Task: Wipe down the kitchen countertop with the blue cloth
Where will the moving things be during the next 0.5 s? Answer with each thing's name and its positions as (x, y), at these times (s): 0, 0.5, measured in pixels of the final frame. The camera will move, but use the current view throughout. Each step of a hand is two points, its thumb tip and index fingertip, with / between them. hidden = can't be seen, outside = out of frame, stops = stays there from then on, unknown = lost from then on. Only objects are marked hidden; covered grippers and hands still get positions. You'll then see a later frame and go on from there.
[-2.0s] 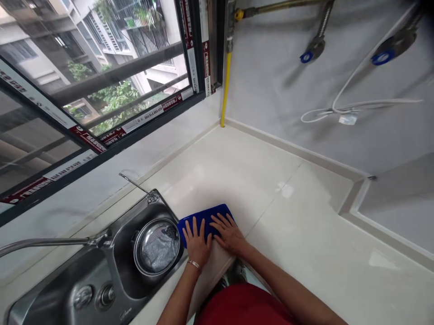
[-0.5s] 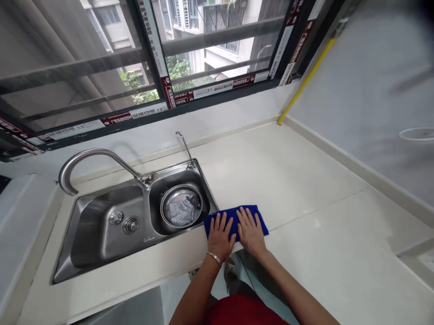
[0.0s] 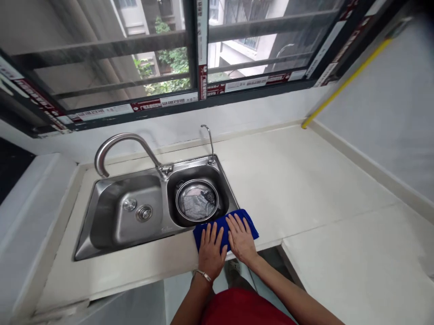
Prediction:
blue cloth: (225, 230) (197, 244)
left hand: (223, 246)/(223, 228) (194, 262)/(193, 243)
right hand: (230, 233)/(225, 218) (200, 247)/(195, 230)

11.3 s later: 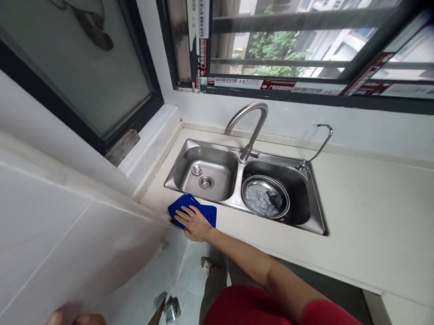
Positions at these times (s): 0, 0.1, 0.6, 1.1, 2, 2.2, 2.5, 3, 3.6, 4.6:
blue cloth: (192, 213) (192, 213) (222, 221) (277, 239) (323, 252) (288, 239) (249, 226) (314, 247) (422, 276) (431, 285)
right hand: (184, 233)/(174, 218) (185, 233)/(175, 218) (217, 237)/(206, 228) (275, 262)/(259, 246) (316, 271)/(298, 256) (281, 260)/(267, 246) (244, 246)/(235, 234) (307, 265)/(295, 250) (405, 289)/(381, 266) (398, 265)/(403, 254)

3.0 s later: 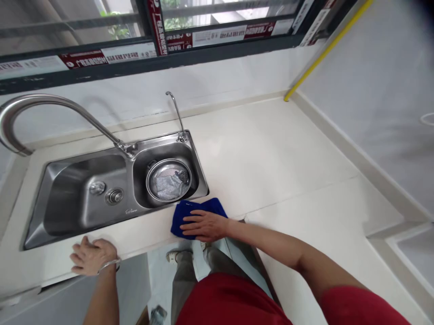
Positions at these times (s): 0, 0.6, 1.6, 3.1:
blue cloth: (199, 218) (260, 194) (266, 196) (253, 198)
right hand: (196, 240)/(183, 234) (255, 209)/(243, 201) (251, 194)/(253, 183) (238, 196)/(240, 185)

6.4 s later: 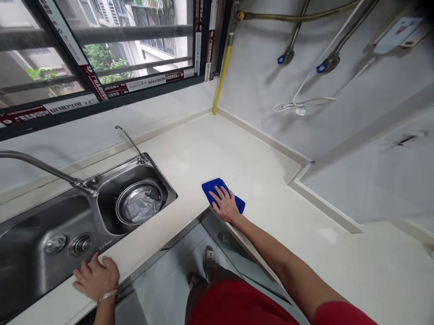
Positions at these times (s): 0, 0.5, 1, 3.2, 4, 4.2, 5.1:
blue cloth: (223, 198) (245, 218) (299, 275) (285, 167) (240, 188) (245, 202) (360, 283)
right hand: (214, 204)/(210, 192) (238, 228)/(231, 215) (288, 285)/(277, 266) (277, 159)/(285, 155) (226, 186)/(227, 175) (231, 204)/(230, 189) (348, 264)/(362, 259)

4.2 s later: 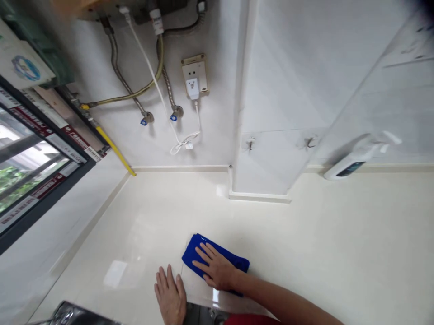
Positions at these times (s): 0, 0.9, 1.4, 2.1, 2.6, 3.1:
blue cloth: (214, 262) (333, 252) (297, 223) (240, 215) (240, 241) (267, 259)
left hand: (176, 279)/(168, 268) (176, 247)/(169, 238) unknown
right hand: (204, 279)/(192, 262) (314, 240)/(315, 226) (279, 213)/(288, 204) (220, 222)/(221, 205) (227, 255)/(219, 238) (273, 267)/(267, 247)

